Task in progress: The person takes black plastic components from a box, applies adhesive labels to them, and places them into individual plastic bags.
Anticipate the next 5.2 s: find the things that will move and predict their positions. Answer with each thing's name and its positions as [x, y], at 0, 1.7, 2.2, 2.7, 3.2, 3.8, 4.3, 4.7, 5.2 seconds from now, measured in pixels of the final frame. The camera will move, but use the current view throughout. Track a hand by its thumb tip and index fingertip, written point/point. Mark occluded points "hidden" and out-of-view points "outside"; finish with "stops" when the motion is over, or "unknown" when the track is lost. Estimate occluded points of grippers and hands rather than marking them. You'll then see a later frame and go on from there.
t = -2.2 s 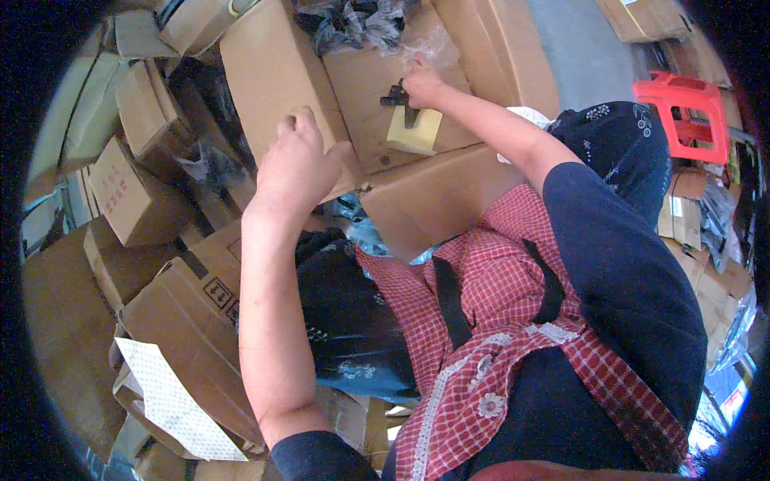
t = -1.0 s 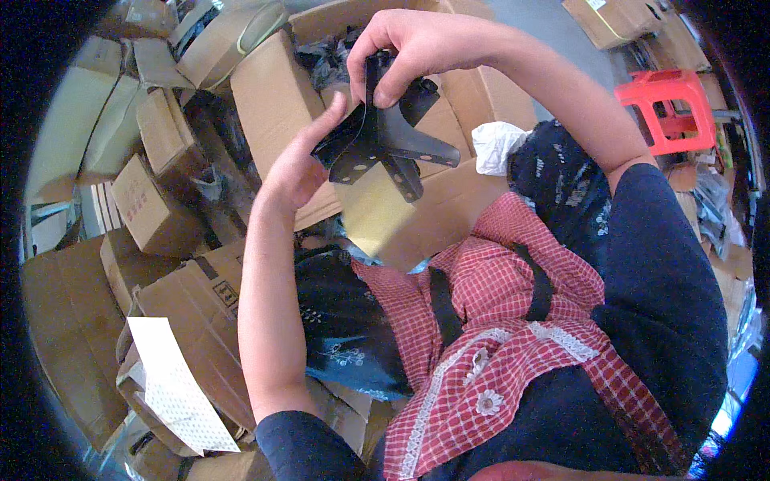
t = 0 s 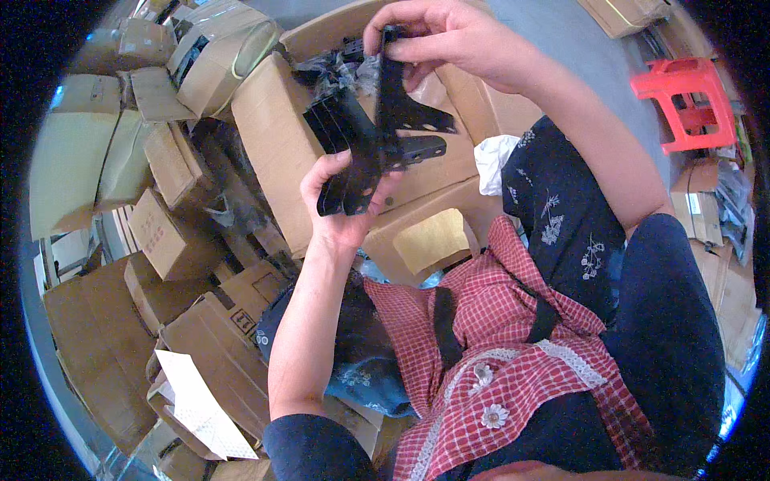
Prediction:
stack of black plastic components: [367, 142] [367, 110] [363, 123] [377, 144] [311, 141] [315, 133] [296, 135] [300, 124] [262, 136]
yellow-backed sticker sheet: [433, 239] [433, 239] [433, 239] [433, 239] [435, 250] [392, 185] [366, 161] [371, 159] [375, 121]
left hand: [338, 155]/[367, 140] [333, 151]/[348, 128] [333, 145]/[408, 159] [357, 154]/[423, 177] [336, 131]/[359, 138] [351, 127]/[368, 135] [320, 119]/[346, 112] [326, 115]/[350, 108] [288, 115]/[300, 117]
right hand: [389, 61]/[374, 50] [397, 118]/[359, 103] [420, 111]/[362, 110] [427, 134]/[372, 141] [439, 238]/[442, 214] [392, 146]/[412, 145] [352, 143]/[358, 119] [355, 150]/[336, 105] [389, 105]/[381, 87]

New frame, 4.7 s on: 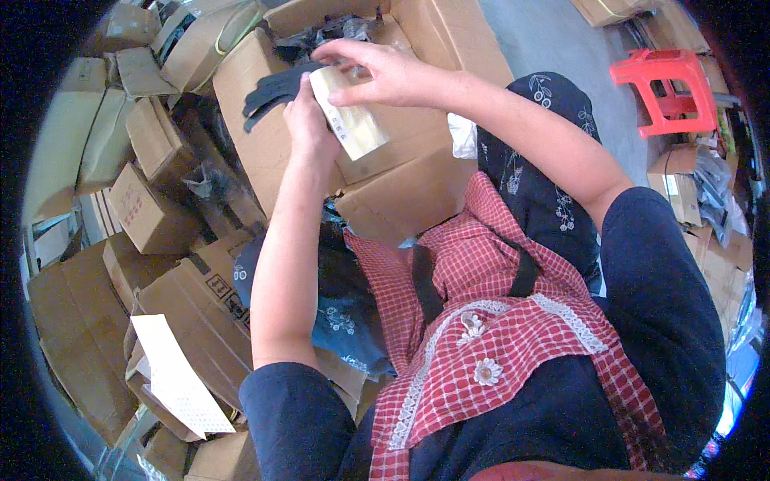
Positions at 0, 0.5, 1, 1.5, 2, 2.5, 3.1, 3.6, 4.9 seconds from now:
stack of black plastic components: [282, 87] [244, 97] [225, 91] [251, 70] [256, 68] [279, 63] [337, 62] [354, 77] [344, 74]
yellow-backed sticker sheet: [349, 114] [354, 79] [339, 130] [353, 134] [349, 136] [351, 143] [355, 175] [353, 187] [361, 184]
left hand: [307, 78]/[330, 72] [271, 77]/[282, 79] [253, 74]/[274, 81] [287, 62]/[301, 76] [293, 61]/[304, 72] [314, 69]/[320, 81] [368, 87]/[368, 101] [379, 96]/[372, 115] [375, 86]/[373, 102]
right hand: [333, 102]/[318, 64] [367, 65]/[361, 50] [339, 101]/[343, 79] [329, 107]/[336, 99] [333, 101]/[337, 86] [345, 89]/[341, 80] [372, 59]/[377, 54] [353, 59]/[386, 58] [369, 59]/[357, 49]

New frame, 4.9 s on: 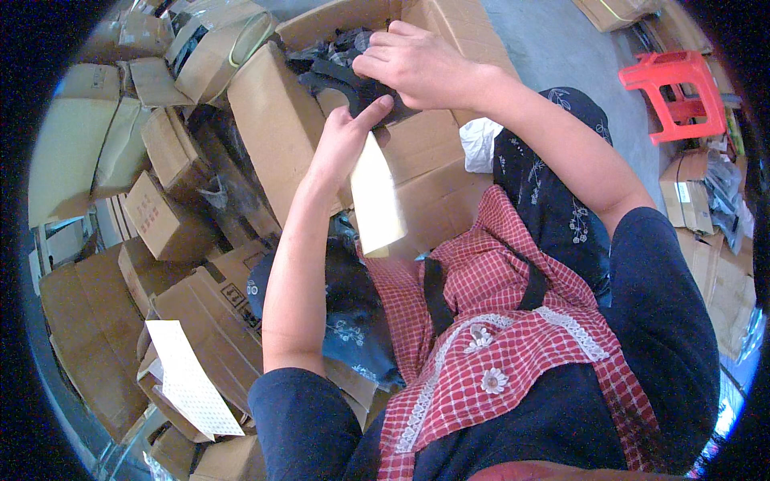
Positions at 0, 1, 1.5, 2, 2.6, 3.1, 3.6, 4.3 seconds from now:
stack of black plastic components: [359, 89] [277, 70] [336, 76] [376, 101] [394, 107] [399, 117] [406, 120] [349, 68]
yellow-backed sticker sheet: [377, 198] [360, 144] [364, 175] [375, 198] [376, 203] [375, 206] [369, 217] [304, 158]
left hand: [389, 102]/[388, 117] [302, 68]/[314, 75] [358, 93]/[356, 102] [400, 122]/[388, 128] [409, 127]/[393, 137] [409, 122]/[388, 142] [413, 137]/[394, 148] [386, 104]/[356, 92]
right hand: [383, 74]/[371, 64] [367, 122]/[372, 108] [378, 96]/[379, 87] [390, 91]/[396, 81] [394, 87]/[391, 79] [392, 100]/[381, 91] [383, 82]/[384, 47] [342, 91]/[360, 39]

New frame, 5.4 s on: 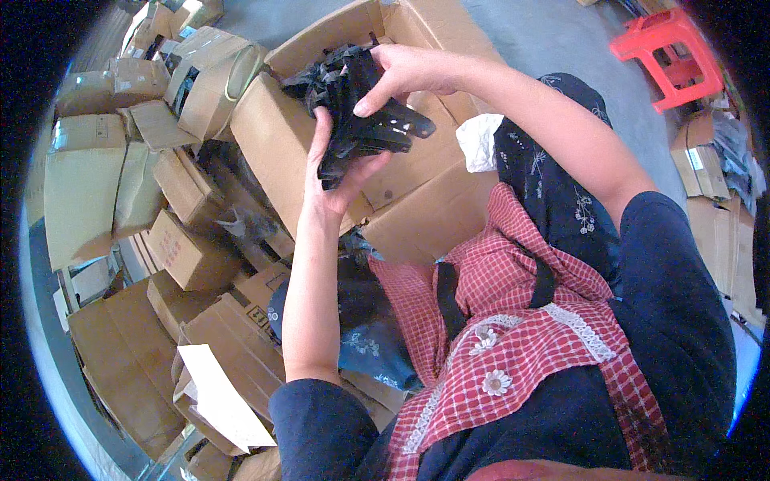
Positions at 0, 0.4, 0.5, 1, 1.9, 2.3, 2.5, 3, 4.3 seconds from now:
stack of black plastic components: [361, 123] [366, 127] [369, 130] [340, 107] [330, 110] [380, 141] [370, 131] [364, 137] [366, 138]
left hand: [315, 112]/[361, 107] [330, 112]/[370, 114] [335, 112]/[373, 114] [274, 121]/[299, 106] [278, 118]/[309, 115] [330, 105]/[386, 109] [328, 106]/[374, 106] [336, 110]/[367, 117] [349, 126]/[366, 119]
right hand: [361, 114]/[349, 97] [356, 101]/[359, 91] [357, 103]/[358, 94] [360, 73]/[363, 85] [354, 73]/[354, 75] [360, 127]/[351, 108] [365, 115]/[354, 97] [387, 94]/[349, 95] [340, 106]/[362, 89]

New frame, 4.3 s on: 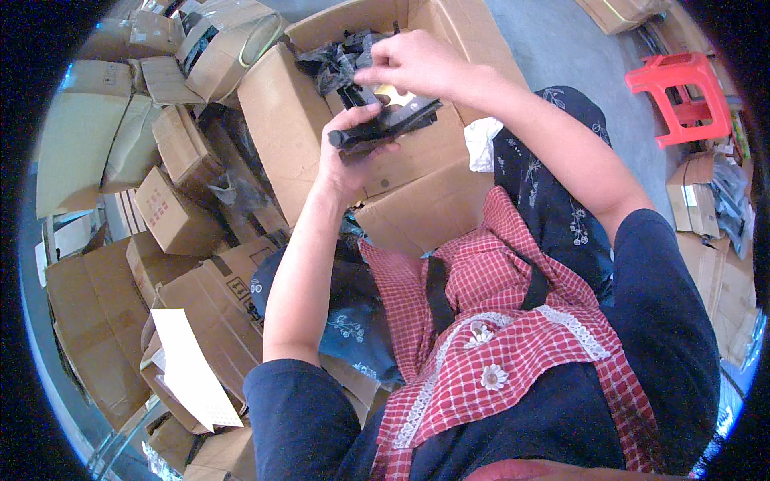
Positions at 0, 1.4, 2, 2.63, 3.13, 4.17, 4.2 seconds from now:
stack of black plastic components: [379, 120] [354, 113] [366, 115] [359, 123] [374, 123] [355, 97] [356, 97]
left hand: [364, 105]/[381, 102] [314, 89]/[349, 84] [311, 87]/[368, 90] [358, 96]/[369, 86] [382, 135]/[370, 86] [369, 102]/[358, 81] [366, 104]/[357, 85]
right hand: [359, 83]/[383, 72] [374, 93]/[365, 91] [379, 84]/[369, 86] [376, 96]/[372, 93] [374, 114]/[349, 85] [376, 84]/[378, 64] [376, 89]/[377, 69]

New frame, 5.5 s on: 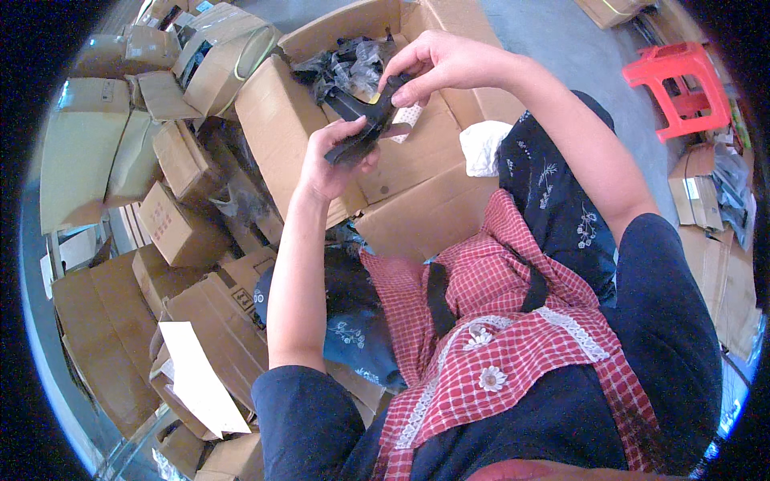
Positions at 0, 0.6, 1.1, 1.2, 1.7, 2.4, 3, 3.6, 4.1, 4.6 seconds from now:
stack of black plastic components: [367, 120] [357, 112] [352, 91] [362, 64] outside outside [385, 9] [389, 96] [441, 128] [440, 153]
clear plastic bag: hidden hidden hidden hidden [444, 48] [436, 47] [519, 111] [466, 103] [475, 148] [458, 161]
left hand: [357, 118]/[378, 122] [360, 121]/[369, 110] [312, 106]/[338, 91] [299, 107]/[326, 98] [376, 163]/[374, 150] [352, 75]/[365, 72] [384, 130]/[392, 118] [358, 137]/[354, 129] [382, 165]/[383, 152] [369, 143]/[370, 136]
right hand: [399, 101]/[387, 95] [376, 103]/[365, 84] [382, 84]/[368, 82] [389, 57]/[375, 52] outside outside [419, 7]/[409, 2] [413, 79]/[405, 73] [445, 98]/[434, 96] [448, 124]/[432, 126]

